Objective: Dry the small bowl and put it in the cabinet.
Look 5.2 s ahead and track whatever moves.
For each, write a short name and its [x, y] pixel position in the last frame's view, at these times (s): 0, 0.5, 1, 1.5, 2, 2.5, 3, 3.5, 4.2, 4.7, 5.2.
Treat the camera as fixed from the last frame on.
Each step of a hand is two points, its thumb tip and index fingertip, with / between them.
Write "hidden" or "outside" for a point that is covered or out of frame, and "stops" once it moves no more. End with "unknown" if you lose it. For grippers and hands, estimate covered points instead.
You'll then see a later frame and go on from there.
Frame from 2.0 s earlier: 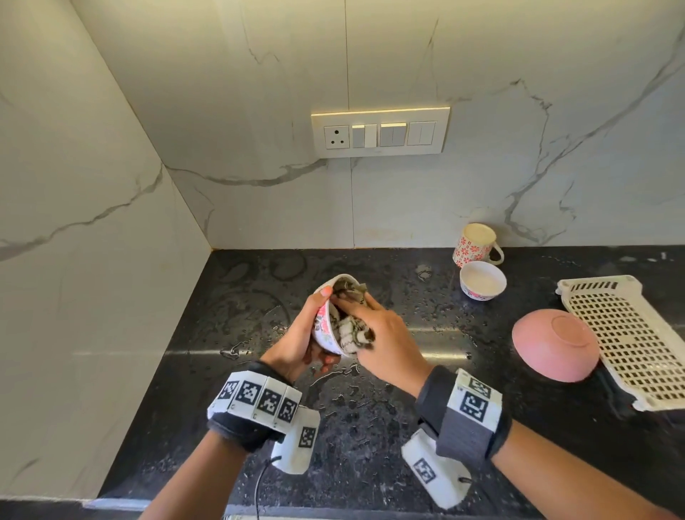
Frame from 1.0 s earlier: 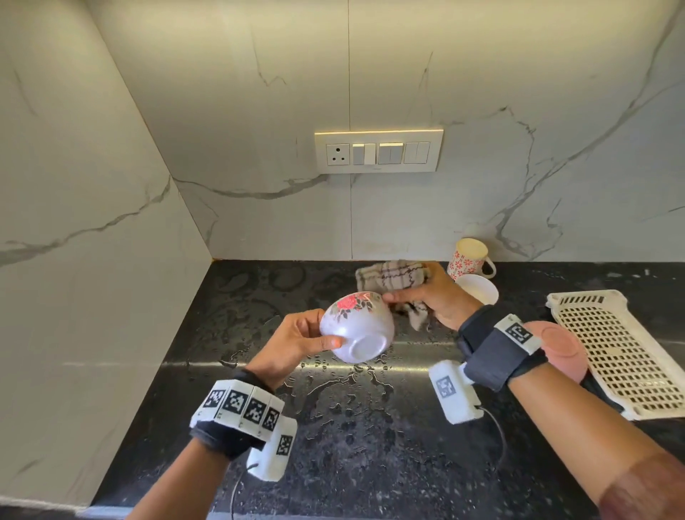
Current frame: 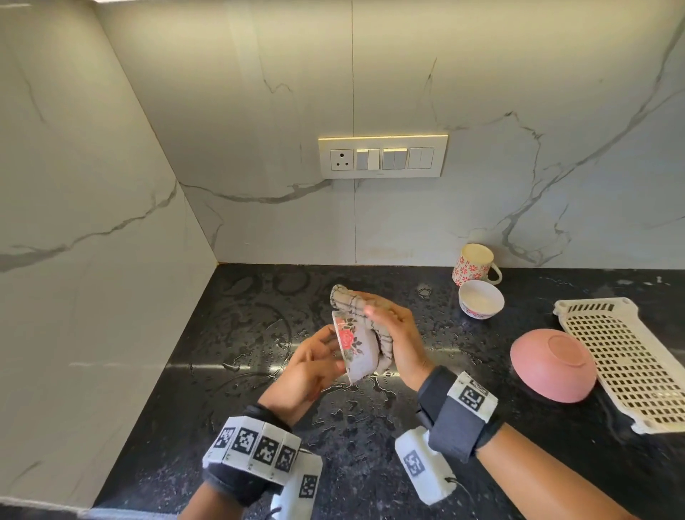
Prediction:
small white floral bowl: [354, 345] [351, 340] [338, 331] [339, 325] [337, 330] [330, 343] [349, 323] [328, 96] outside outside outside
checked dish cloth: [364, 317] [369, 313] [369, 329] [378, 347] [370, 318] [402, 372] [436, 388] hidden hidden hidden hidden
left hand: [351, 368]/[361, 334] [359, 365]/[359, 329] [355, 353]/[348, 315] [355, 357]/[353, 326] [349, 352]/[343, 320] [336, 352]/[338, 329] [351, 318]/[356, 307] [263, 45]/[331, 58] outside outside outside
right hand: [363, 312]/[346, 298] [362, 299]/[345, 293] [349, 295]/[339, 305] [368, 323]/[361, 331] [369, 336]/[359, 305] [406, 374]/[400, 358] [389, 347]/[393, 304] [318, 135]/[317, 40] outside outside outside

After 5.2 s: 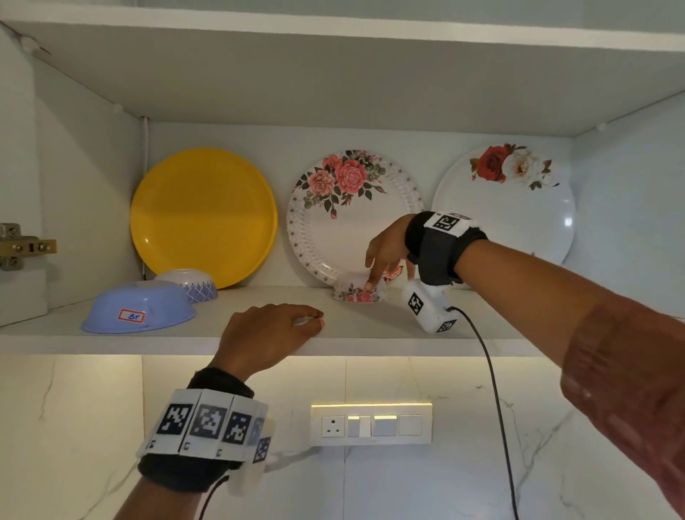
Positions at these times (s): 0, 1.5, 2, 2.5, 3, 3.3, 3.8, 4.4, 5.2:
left hand: [321, 317]/[324, 310] outside outside outside outside outside outside outside outside
right hand: [365, 284]/[376, 270] outside outside outside outside outside outside outside outside

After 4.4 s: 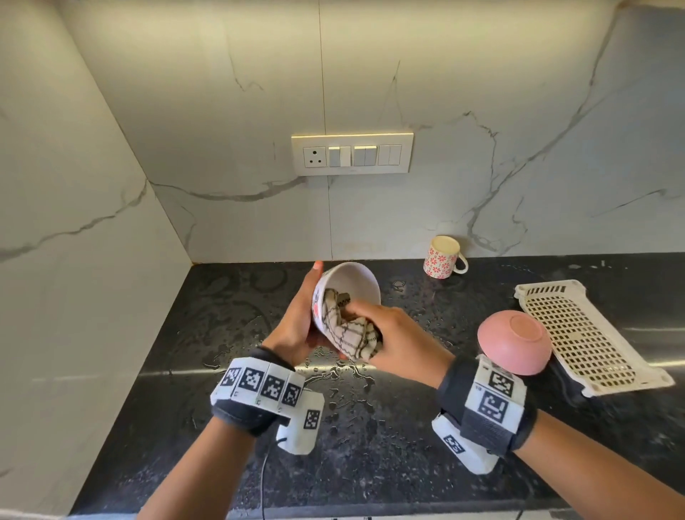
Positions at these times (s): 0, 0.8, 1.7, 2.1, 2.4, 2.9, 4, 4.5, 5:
small white floral bowl: [346, 299] [340, 303] [340, 309] [351, 330] [343, 322] [344, 331] [327, 316] [336, 320] [327, 325]
checked dish cloth: [350, 326] [359, 306] [378, 306] [391, 283] [370, 307] [362, 307] [359, 306] [364, 349] [364, 318]
left hand: [319, 262]/[361, 289] [329, 270]/[361, 276] [355, 305]/[339, 277] [338, 326]/[336, 321] [347, 331]/[349, 315] [348, 366]/[352, 327] [328, 322]/[327, 312] [335, 343]/[329, 333] [320, 329]/[318, 322]
right hand: [344, 351]/[339, 308] [373, 294]/[343, 281] [348, 315]/[335, 294] [375, 310]/[368, 284] [360, 321]/[352, 275] [355, 322]/[337, 302] [350, 291]/[343, 301] [361, 329]/[339, 338] [358, 334]/[348, 318]

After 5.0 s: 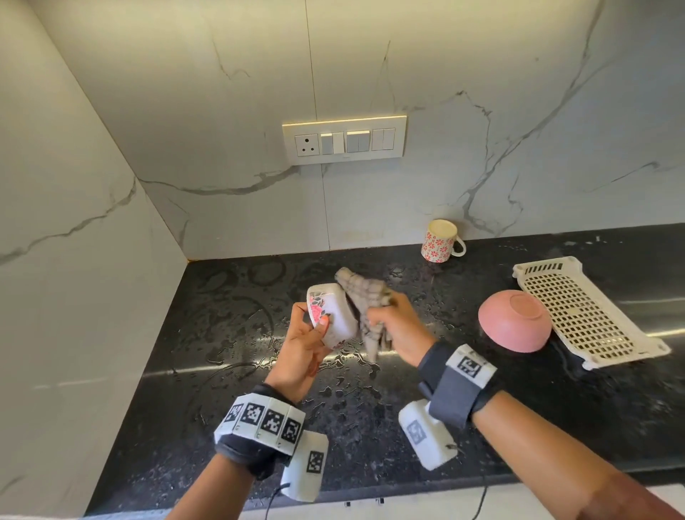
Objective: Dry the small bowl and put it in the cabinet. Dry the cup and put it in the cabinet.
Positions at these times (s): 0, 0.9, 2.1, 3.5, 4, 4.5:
small white floral bowl: [331, 313] [334, 323] outside outside hidden hidden
checked dish cloth: [367, 305] [414, 365] hidden hidden [415, 358] [409, 360]
left hand: [325, 318]/[322, 311] [316, 312]/[327, 306] outside outside [390, 287]/[390, 288] [376, 354]/[382, 356]
right hand: [362, 321]/[352, 305] [398, 374]/[389, 355] outside outside [434, 291]/[425, 287] [418, 392]/[402, 364]

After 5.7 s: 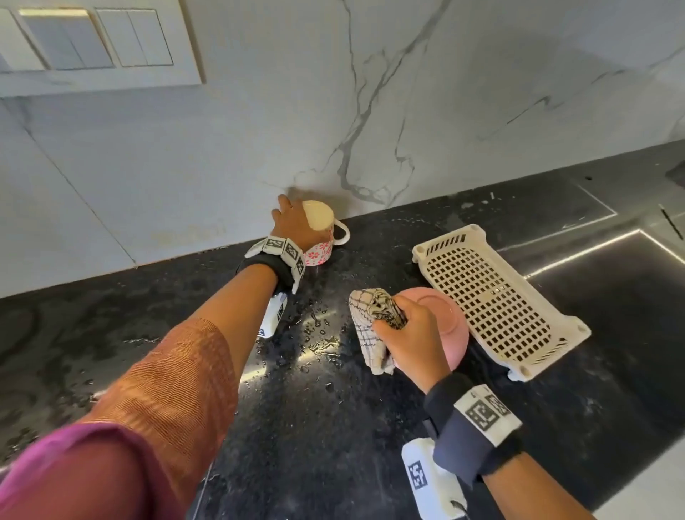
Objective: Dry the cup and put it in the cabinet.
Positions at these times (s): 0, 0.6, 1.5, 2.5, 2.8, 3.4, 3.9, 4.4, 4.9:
checked dish cloth: [375, 325] [352, 324] hidden hidden hidden hidden hidden hidden hidden
left hand: [333, 232]/[298, 203] [166, 284]/[191, 282] unknown
right hand: [379, 320]/[376, 319] [380, 292]/[361, 270] unknown

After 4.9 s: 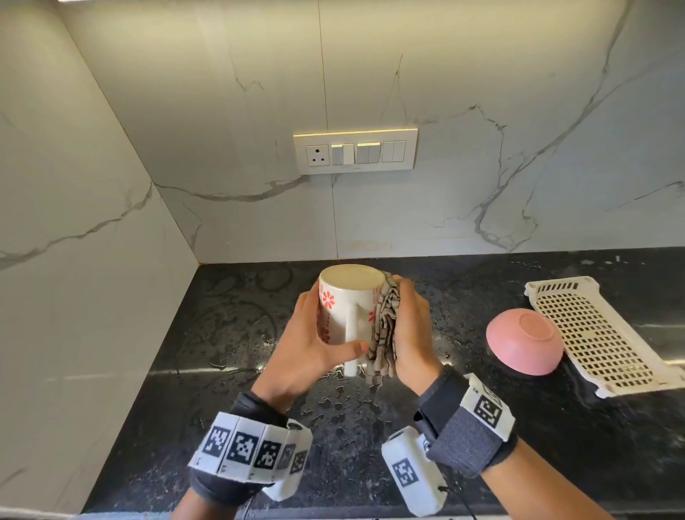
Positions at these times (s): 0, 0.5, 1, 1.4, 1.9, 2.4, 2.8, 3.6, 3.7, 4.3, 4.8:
checked dish cloth: [384, 327] [387, 330] [394, 321] [393, 323] [390, 319] [378, 309] [389, 314] [371, 272] [363, 276] [394, 274] [368, 283]
cream mug with red flowers: [350, 311] [354, 310] [357, 314] [354, 317] [353, 301] [342, 300] [350, 309] [347, 308] [344, 308] [343, 316] [328, 307]
left hand: [367, 348]/[343, 279] [326, 306]/[325, 272] [330, 295]/[340, 277] [359, 318]/[350, 281] [385, 315]/[338, 274] [361, 307]/[328, 271] [370, 312]/[338, 272] [372, 334]/[356, 281] [374, 329]/[355, 279] [369, 343]/[339, 277] [358, 316]/[326, 271]
right hand: [396, 278]/[371, 290] [394, 281]/[363, 294] [395, 272]/[387, 294] [384, 270]/[373, 292] [389, 266]/[366, 287] [383, 250]/[359, 286] [365, 251]/[354, 279] [362, 283]/[356, 273] [363, 301]/[346, 288] [397, 266]/[388, 265] [371, 286]/[357, 283]

